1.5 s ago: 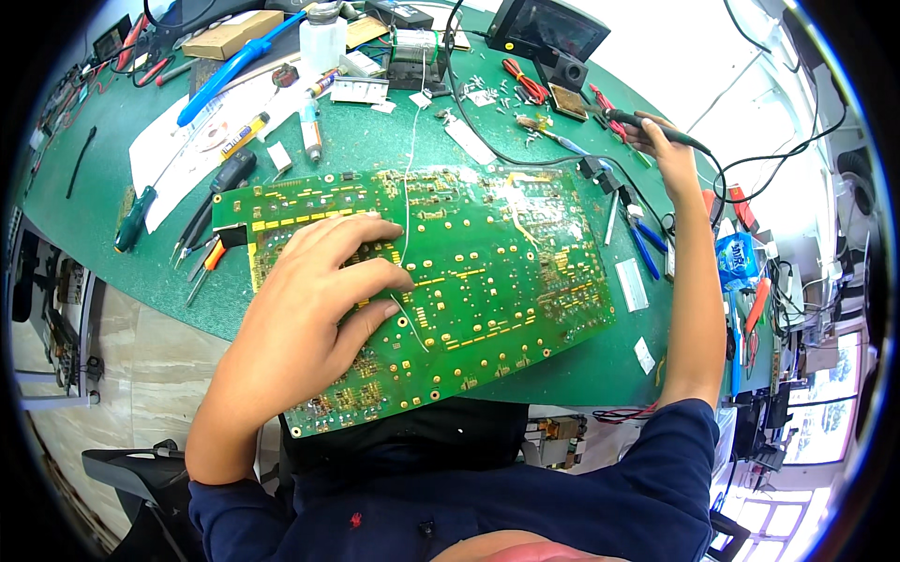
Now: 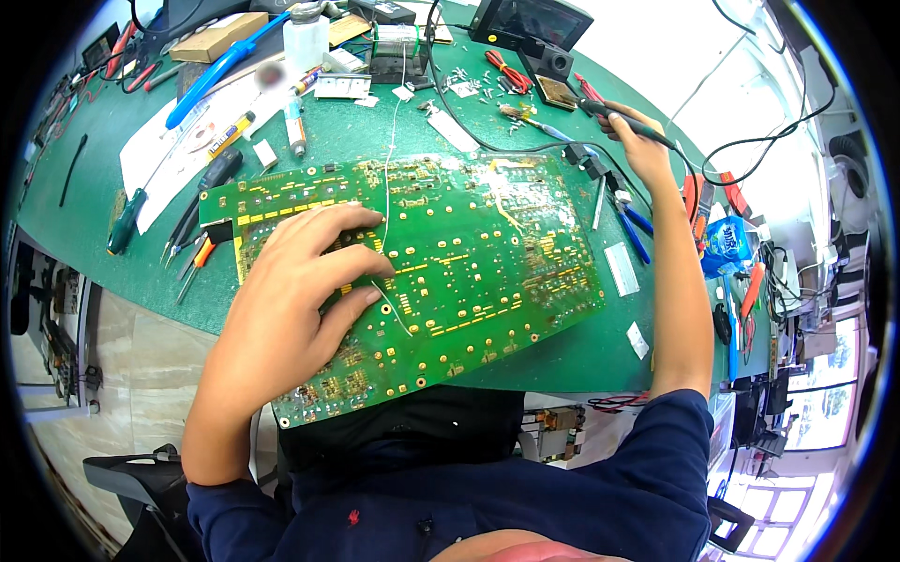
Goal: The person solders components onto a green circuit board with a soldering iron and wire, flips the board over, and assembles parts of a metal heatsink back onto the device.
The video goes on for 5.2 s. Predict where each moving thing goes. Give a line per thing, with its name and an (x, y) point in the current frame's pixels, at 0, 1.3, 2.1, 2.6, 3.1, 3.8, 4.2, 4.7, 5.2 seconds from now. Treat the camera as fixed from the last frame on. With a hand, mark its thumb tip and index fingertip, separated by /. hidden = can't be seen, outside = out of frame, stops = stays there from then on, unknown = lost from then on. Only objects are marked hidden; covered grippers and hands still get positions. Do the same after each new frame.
soldering iron with dark handle: (616, 118) (677, 210) (655, 230) (655, 263) (652, 262) (649, 272) stops
thin silver solder wire: (385, 239) (381, 231) (557, 272) (569, 277) (565, 278) (567, 284) stops
left hand: (365, 297)/(373, 269) (362, 275)/(371, 256) (532, 274)/(545, 261) (548, 277)/(559, 269) (548, 276)/(557, 267) (549, 280)/(564, 271) stops
right hand: (611, 112)/(603, 103) (727, 193)/(701, 207) (695, 234)/(674, 226) (695, 239)/(681, 250) (691, 245)/(680, 250) (693, 242)/(677, 247) (683, 250)/(670, 255) stops

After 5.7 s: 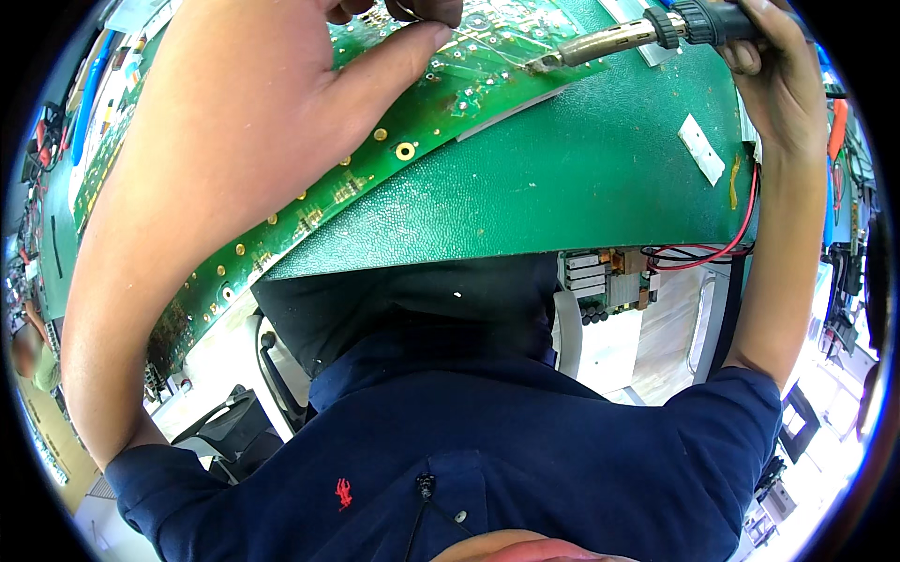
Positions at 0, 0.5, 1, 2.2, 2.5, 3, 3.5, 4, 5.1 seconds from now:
soldering iron with dark handle: (689, 22) (693, 26) (694, 25) (702, 36) (704, 36) (693, 28) (686, 23) stops

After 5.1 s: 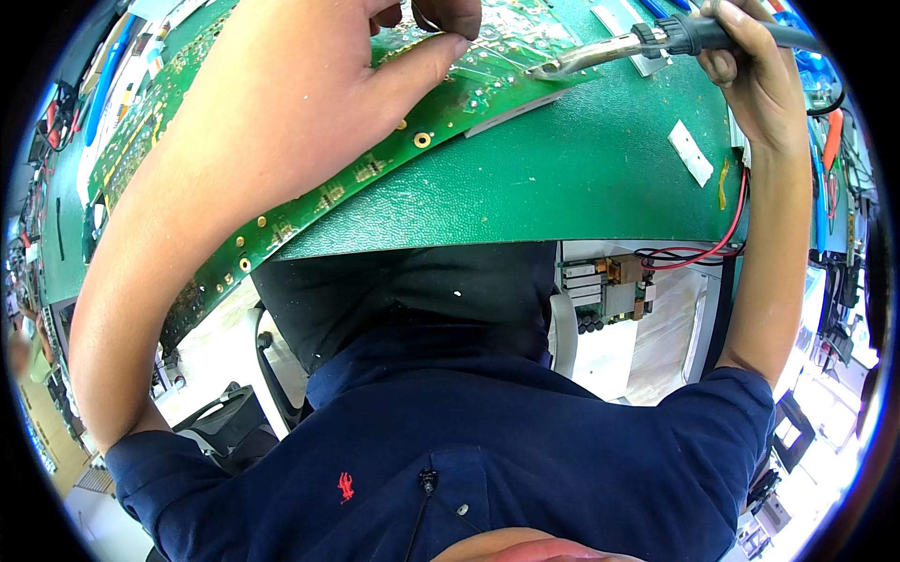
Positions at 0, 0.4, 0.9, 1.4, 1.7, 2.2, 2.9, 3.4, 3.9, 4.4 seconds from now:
soldering iron with dark handle: (675, 37) (679, 32) (681, 39) (691, 49) (695, 56) (694, 50) (692, 39) (702, 47) (698, 43) (695, 41)
left hand: (446, 43)/(458, 27) (447, 34)/(458, 14) (441, 42)/(447, 24) (442, 41)/(453, 22) (442, 44)/(443, 29) (454, 43)/(455, 22) (455, 28)/(450, 31) (452, 41)/(430, 23) (457, 44)/(447, 23) (470, 41)/(455, 26)
right hand: outside/(710, 14) outside/(713, 10) (739, 11)/(725, 19) (755, 40)/(743, 31) (753, 55)/(743, 39) (735, 20)/(716, 13) outside/(703, 12) stops

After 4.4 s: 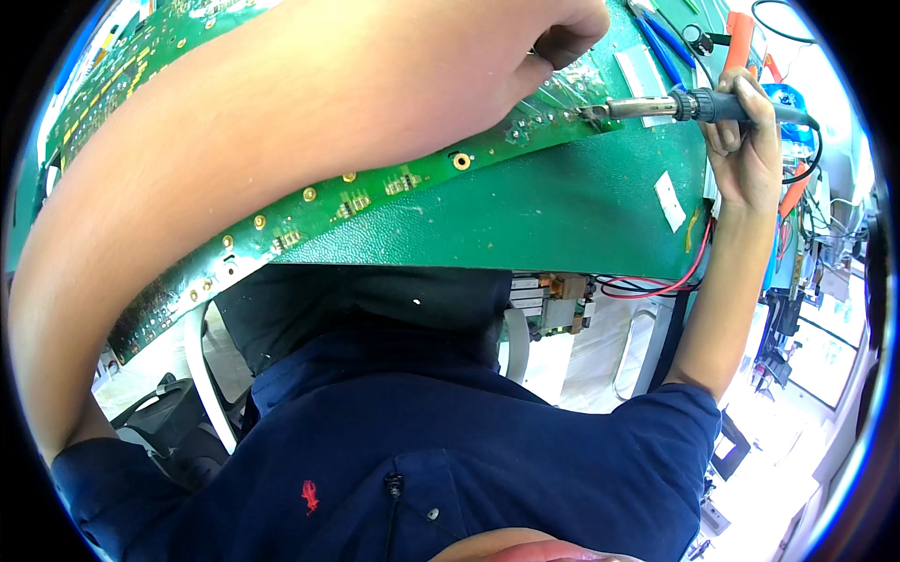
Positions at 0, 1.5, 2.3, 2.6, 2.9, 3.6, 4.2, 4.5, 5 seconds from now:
soldering iron with dark handle: (700, 105) (700, 108) (706, 103) (709, 104) (705, 104) (696, 97) (690, 88) stops
thin silver solder wire: (558, 76) (564, 85) (562, 76) (582, 79) (569, 84) stops
left hand: (534, 71)/(530, 54) (544, 75)/(535, 61) (552, 45)/(543, 46) (552, 41)/(550, 52) (542, 53)/(544, 64) (547, 59)/(558, 63) (549, 69)/(559, 64) (552, 75)/(561, 67) (550, 80)/(556, 70)
right hand: (746, 81)/(718, 80) (746, 88)/(721, 84) (747, 83)/(723, 82) (746, 82)/(724, 81) (744, 82)/(720, 80) (735, 73)/(710, 72) (729, 64)/(709, 69) (727, 59)/(708, 63) (736, 64)/(716, 66)

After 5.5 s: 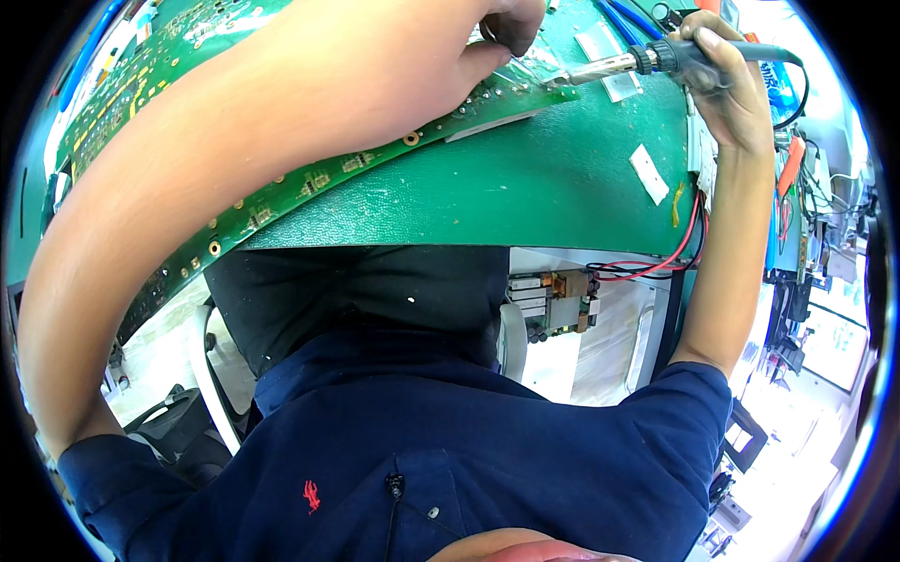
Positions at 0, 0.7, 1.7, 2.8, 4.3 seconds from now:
soldering iron with dark handle: (660, 56) (645, 38) (628, 36) (644, 36) (652, 40)
left hand: (491, 57)/(506, 47) (497, 60)/(511, 51) (501, 60)/(515, 50) (486, 48)/(489, 30) (472, 45)/(491, 40)
right hand: (708, 31)/(685, 28) (690, 13)/(672, 23) outside/(656, 12) outside/(655, 14) (701, 12)/(679, 22)

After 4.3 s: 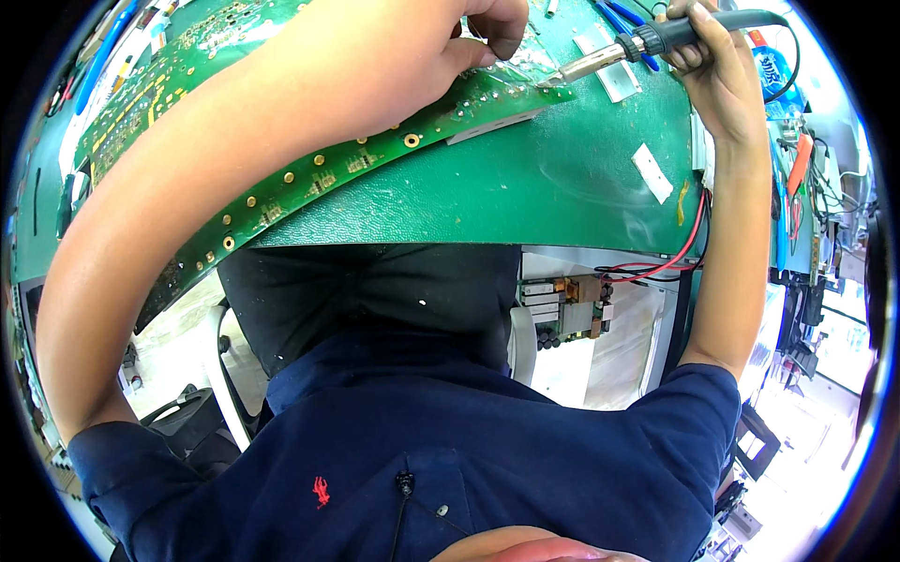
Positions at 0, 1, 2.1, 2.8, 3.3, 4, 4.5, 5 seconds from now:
soldering iron with dark handle: (651, 39) (656, 52) (667, 41) (655, 22) outside outside outside outside
thin silver solder wire: (505, 63) (479, 56) (475, 46) (281, 103) (167, 74) (158, 60) stops
left hand: (470, 51)/(487, 46) (445, 48)/(458, 32) (443, 41)/(451, 24) (265, 129)/(298, 68) (103, 157)/(118, 124) (422, 323)/(417, 298) (335, 210)/(333, 204) (356, 214)/(351, 207)
right hand: (696, 8)/(676, 20) (710, 37)/(678, 28) (724, 32)/(688, 20) (697, 9)/(665, 6) (689, 4)/outside (682, 2)/outside (679, 5)/outside (702, 7)/outside

